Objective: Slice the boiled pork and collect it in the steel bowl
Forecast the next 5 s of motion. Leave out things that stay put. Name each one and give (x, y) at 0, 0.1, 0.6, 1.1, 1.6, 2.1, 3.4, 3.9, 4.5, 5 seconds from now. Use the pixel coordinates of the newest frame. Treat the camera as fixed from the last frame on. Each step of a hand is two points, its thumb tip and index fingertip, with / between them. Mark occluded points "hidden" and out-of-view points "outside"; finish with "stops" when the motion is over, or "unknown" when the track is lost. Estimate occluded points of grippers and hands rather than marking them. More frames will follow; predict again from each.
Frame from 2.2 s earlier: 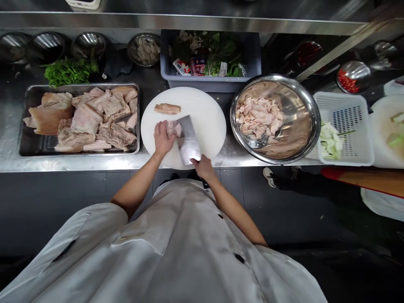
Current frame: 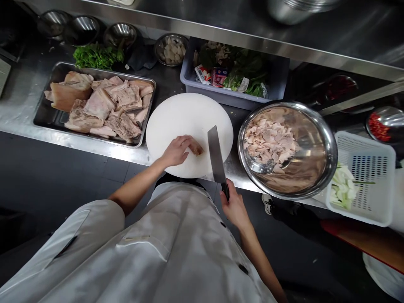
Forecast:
steel cleaver: (217, 157) (217, 159) (211, 162) (197, 147) (206, 157) (207, 155) (205, 157) (199, 149) (204, 157) (189, 140)
left hand: (190, 153)/(195, 145) (190, 155)/(200, 147) (190, 154)/(194, 147) (193, 151)/(196, 148) (192, 151)/(195, 150) (193, 152)/(195, 151) (188, 152)/(193, 152) stops
right hand: (222, 191)/(222, 178) (223, 193)/(223, 180) (222, 195)/(220, 183) (215, 181)/(212, 173) (220, 182)/(217, 174) (221, 180)/(217, 173) (220, 182)/(216, 177) (219, 179)/(215, 174) (216, 180)/(214, 175) (211, 175)/(208, 171)

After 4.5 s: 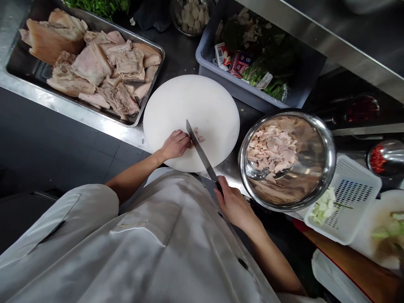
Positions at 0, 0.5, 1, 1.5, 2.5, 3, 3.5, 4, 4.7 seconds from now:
steel cleaver: (202, 153) (190, 132) (201, 158) (191, 139) (189, 139) (193, 149) (193, 149) (182, 131) (176, 129)
brown boiled pork strip: (191, 141) (189, 141) (189, 141) (188, 140) (186, 140) (186, 140) (185, 140) (183, 140) (181, 140)
left hand: (187, 143)/(190, 143) (185, 144)/(189, 145) (185, 143)/(187, 146) (184, 144)/(187, 146) (181, 145)/(187, 146) (181, 145)/(185, 146) (179, 144)/(184, 146) stops
right hand: (210, 180)/(208, 174) (205, 173)/(203, 168) (207, 183)/(205, 177) (207, 180)/(205, 174) (204, 175)/(202, 170) (206, 182)/(204, 177) (207, 180)/(205, 174) (200, 167)/(198, 160) (198, 165)/(196, 158)

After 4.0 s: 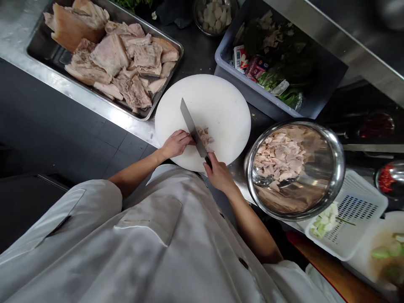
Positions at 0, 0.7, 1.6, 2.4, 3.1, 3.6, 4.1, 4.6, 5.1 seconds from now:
steel cleaver: (194, 130) (188, 127) (200, 149) (195, 144) (196, 147) (180, 132) (199, 152) (193, 147) (179, 132)
brown boiled pork strip: (193, 139) (190, 138) (188, 139) (187, 139) (185, 138) (183, 139) stops
left hand: (186, 142)/(192, 143) (185, 142)/(191, 142) (184, 141)/(189, 142) (182, 142)/(188, 142) (182, 142)/(186, 142) (180, 142)/(185, 142) stops
right hand: (208, 167)/(206, 160) (206, 165)/(204, 157) (215, 174)/(211, 168) (214, 171)/(210, 167) (214, 172)/(210, 168) (204, 163)/(200, 158) (213, 172)/(210, 168) (213, 172)/(210, 168) (201, 162)/(198, 158)

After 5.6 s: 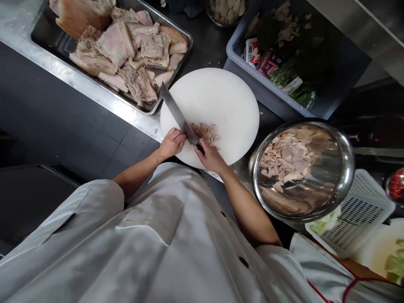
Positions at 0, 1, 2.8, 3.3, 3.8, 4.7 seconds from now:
steel cleaver: (180, 117) (222, 122) (287, 206) (291, 191) (260, 154) (224, 131)
large steel bowl: (302, 169) (302, 169) (302, 169) (304, 183) (304, 172) (304, 172)
left hand: (185, 139)/(187, 140) (195, 102)/(206, 127) (187, 114)/(190, 111) (254, 154)/(267, 145) (160, 95)/(164, 89) (129, 42)/(132, 40)
right hand: (197, 151)/(196, 146) (213, 157)/(216, 157) (270, 230)/(260, 228) (297, 210)/(295, 201) (245, 191)/(246, 184) (208, 155)/(213, 159)

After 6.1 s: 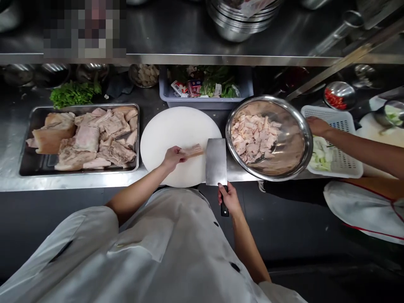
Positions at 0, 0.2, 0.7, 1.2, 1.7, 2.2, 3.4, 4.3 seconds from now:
steel cleaver: (217, 164) (203, 162) (193, 161) (191, 166) (191, 173) (184, 165) (193, 166) (190, 170)
pale boiled pork strip: (192, 151) (183, 157) (179, 159) (180, 160) (181, 158) (190, 151) (180, 157) (179, 157)
left hand: (187, 155)/(182, 152) (171, 161)/(171, 160) (176, 165)/(180, 164) (177, 163)/(181, 162) (177, 163)/(181, 163) stops
right hand: (218, 184)/(221, 187) (207, 183)/(210, 187) (197, 183)/(200, 186) (193, 187)/(197, 189) (193, 192)/(198, 195) (191, 190)/(194, 192) (198, 190)/(201, 192) (192, 190)/(197, 192)

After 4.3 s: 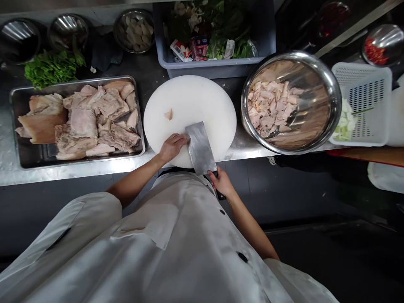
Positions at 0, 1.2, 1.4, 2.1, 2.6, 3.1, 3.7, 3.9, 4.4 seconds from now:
steel cleaver: (201, 150) (193, 141) (197, 153) (205, 141) (204, 154) (198, 141) (213, 147) (211, 143) (206, 133)
pale boiled pork strip: (187, 137) (188, 138) (201, 131) (191, 136) (190, 138) (189, 136) (194, 135) stops
left hand: (183, 142)/(187, 144) (183, 144)/(186, 144) (175, 126)/(177, 127) (187, 139)/(191, 140) (186, 139)/(189, 142) (188, 142)/(190, 142) (190, 137)/(195, 136) stops
right hand: (205, 170)/(210, 172) (198, 166)/(200, 167) (204, 175)/(207, 177) (212, 167)/(214, 168) (208, 171)/(212, 174) (203, 165)/(207, 168) (220, 174)/(223, 176) (217, 165)/(219, 167) (214, 160)/(215, 162)

